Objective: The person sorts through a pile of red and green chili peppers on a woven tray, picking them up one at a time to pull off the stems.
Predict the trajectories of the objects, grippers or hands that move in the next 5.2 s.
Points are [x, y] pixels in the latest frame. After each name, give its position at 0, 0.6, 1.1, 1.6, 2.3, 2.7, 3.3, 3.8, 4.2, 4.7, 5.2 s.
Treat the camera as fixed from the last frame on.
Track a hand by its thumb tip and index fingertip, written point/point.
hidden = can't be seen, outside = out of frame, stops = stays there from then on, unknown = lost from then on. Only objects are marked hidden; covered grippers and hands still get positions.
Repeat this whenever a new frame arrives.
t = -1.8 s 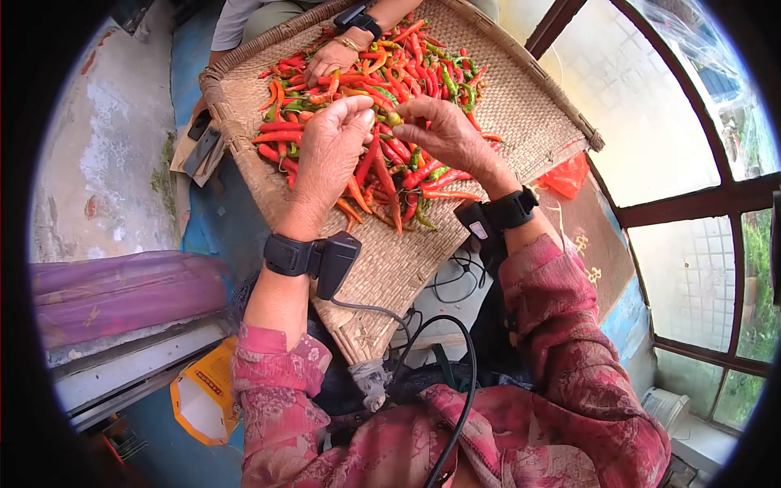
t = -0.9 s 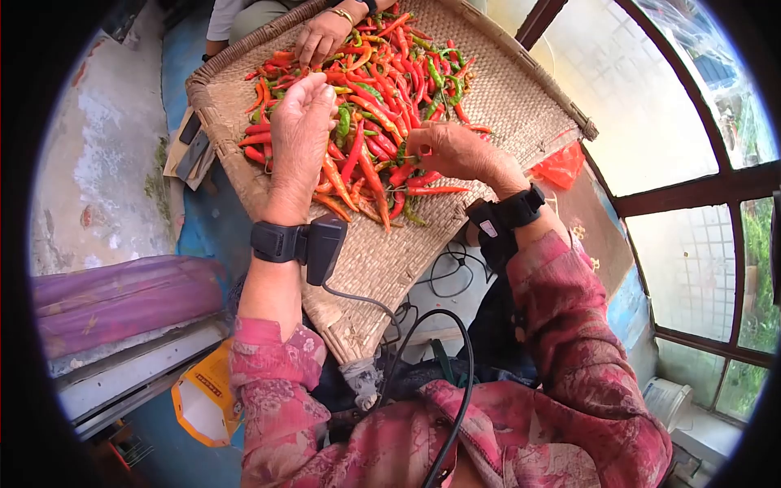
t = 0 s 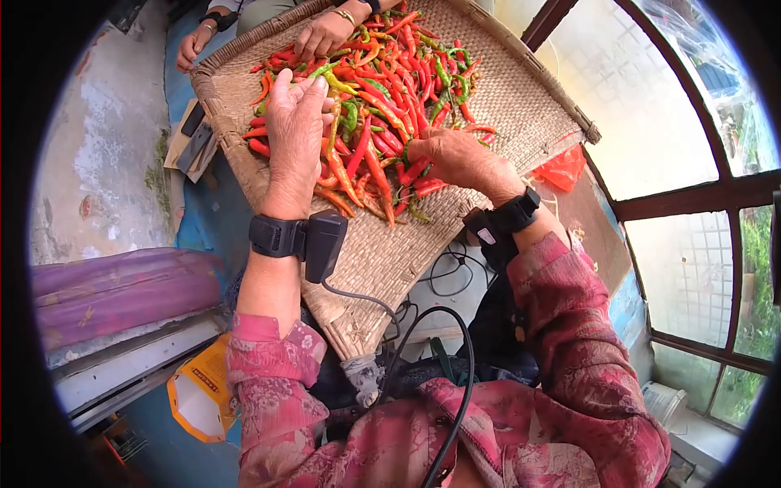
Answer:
long red chili pepper: [416, 168] [394, 115] [377, 107] [401, 95] [347, 76] [354, 71] hidden hidden hidden hidden hidden
glossy red chili pepper: [433, 175] [433, 175] [433, 175] [433, 175] [433, 175] [416, 154] [348, 85] [326, 86] [310, 88] stops
slender red chili pepper: hidden hidden hidden hidden hidden hidden hidden hidden [433, 111] [443, 77] [408, 110]
left hand: [320, 76]/[307, 70] [385, 108]/[392, 105] [344, 89]/[353, 92] [365, 95]/[368, 94] [318, 69]/[296, 66] [373, 91]/[371, 82] [314, 68]/[314, 64] [341, 83]/[334, 69] [436, 134]/[437, 127] [397, 118]/[390, 114] [401, 116]/[405, 111]
right hand: [433, 165]/[417, 160] [400, 121]/[402, 115] [403, 125]/[408, 131] [388, 125]/[398, 116] [438, 157]/[441, 149] [432, 164]/[433, 150] [445, 167]/[452, 158] [440, 144]/[446, 141] [435, 98]/[436, 101] [453, 80]/[445, 67] [400, 120]/[421, 59]

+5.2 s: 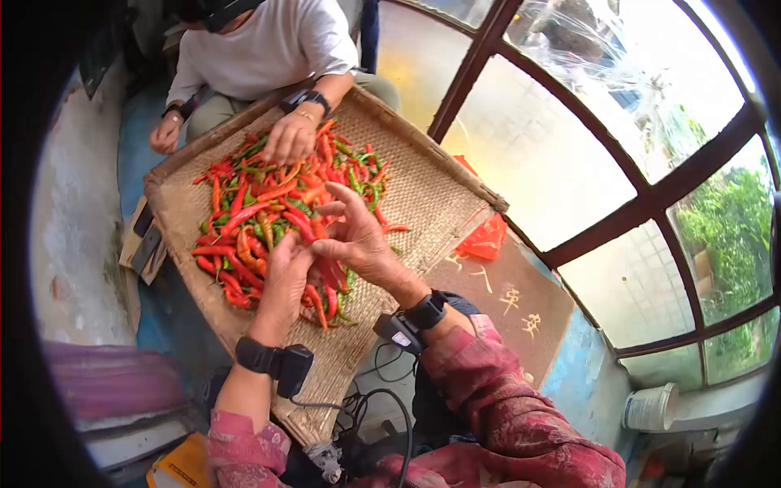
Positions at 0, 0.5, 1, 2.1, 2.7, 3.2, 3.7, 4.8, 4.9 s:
slender red chili pepper: [321, 234] [304, 222] [284, 199] hidden hidden hidden hidden hidden hidden
wrinkled green chili pepper: hidden hidden hidden [355, 226] [296, 210] [275, 206] [275, 206] hidden hidden
orange-red chili pepper: hidden hidden hidden hidden [350, 225] [331, 210] [276, 217] hidden hidden
left hand: [316, 241]/[320, 234] [317, 229]/[320, 230] [274, 205]/[266, 196] [318, 240]/[319, 225] [277, 208]/[277, 199] [320, 230]/[316, 217] [258, 207]/[247, 198] [249, 201]/[228, 194] [250, 202]/[229, 195]
right hand: [315, 246]/[328, 187] [323, 243]/[333, 245] [348, 218]/[347, 238] [350, 248]/[353, 245] [357, 208]/[360, 206] [337, 222]/[337, 215] [348, 229]/[341, 228] [381, 190]/[382, 187] [377, 198]/[375, 195]

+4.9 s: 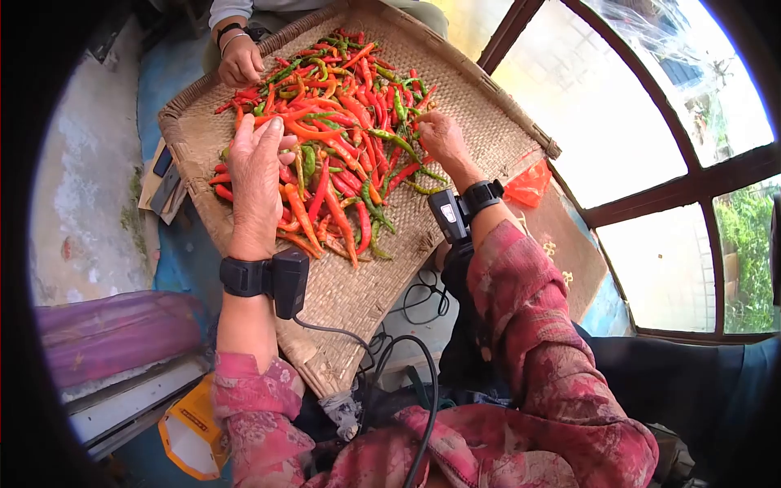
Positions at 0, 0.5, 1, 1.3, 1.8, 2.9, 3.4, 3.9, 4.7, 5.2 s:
curved green chili pepper: hidden [418, 113] [340, 141] [277, 115] [284, 122] [284, 122] hidden hidden hidden hidden
pale green chili pepper: hidden hidden [380, 134] [382, 132] [334, 140] [307, 105] [307, 105] [307, 105] hidden hidden
bright green chili pepper: hidden hidden hidden hidden hidden [349, 153] [283, 120] [279, 121] hidden hidden
green chili pepper: hidden hidden hidden hidden hidden hidden hidden [368, 121] [309, 116] [319, 119]
left hand: [274, 118]/[252, 115] [348, 150]/[349, 140] [342, 138]/[349, 144] [289, 118]/[270, 119] [346, 139]/[350, 141] [345, 152]/[349, 122] [280, 116]/[262, 104] [337, 143]/[330, 129] [295, 121]/[282, 108] [345, 150]/[345, 136]
right hand: [421, 124]/[419, 121] [427, 117]/[420, 103] [354, 168]/[361, 169] [390, 147]/[396, 135] [348, 162]/[354, 157] [367, 152]/[377, 151] [393, 132]/[410, 142] [373, 143]/[374, 141] [386, 141]/[408, 132] [404, 147]/[416, 120]

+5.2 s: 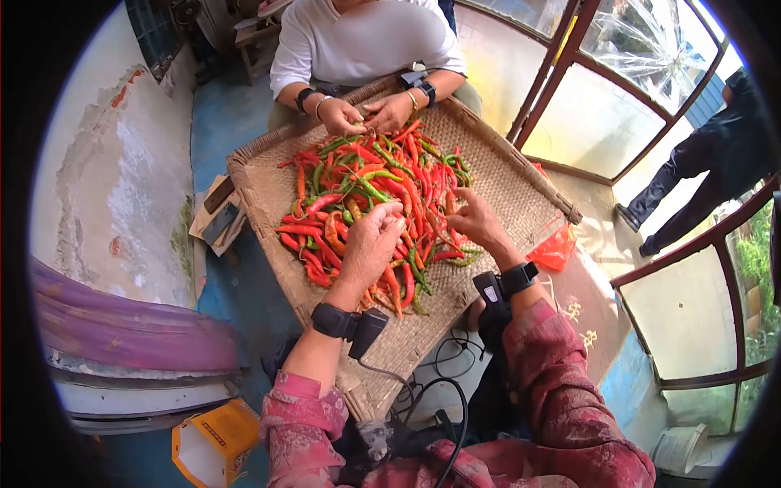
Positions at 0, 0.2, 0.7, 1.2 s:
brownish orange chili pepper: [449, 203] [443, 201] [401, 204] [389, 195]
left hand: [401, 219]/[401, 208] [424, 230]/[420, 224] [396, 222]/[392, 222] [392, 213]/[387, 203]
right hand: [446, 218]/[456, 195] [434, 213]/[437, 212] [477, 181]/[471, 189] [448, 216]/[454, 229]

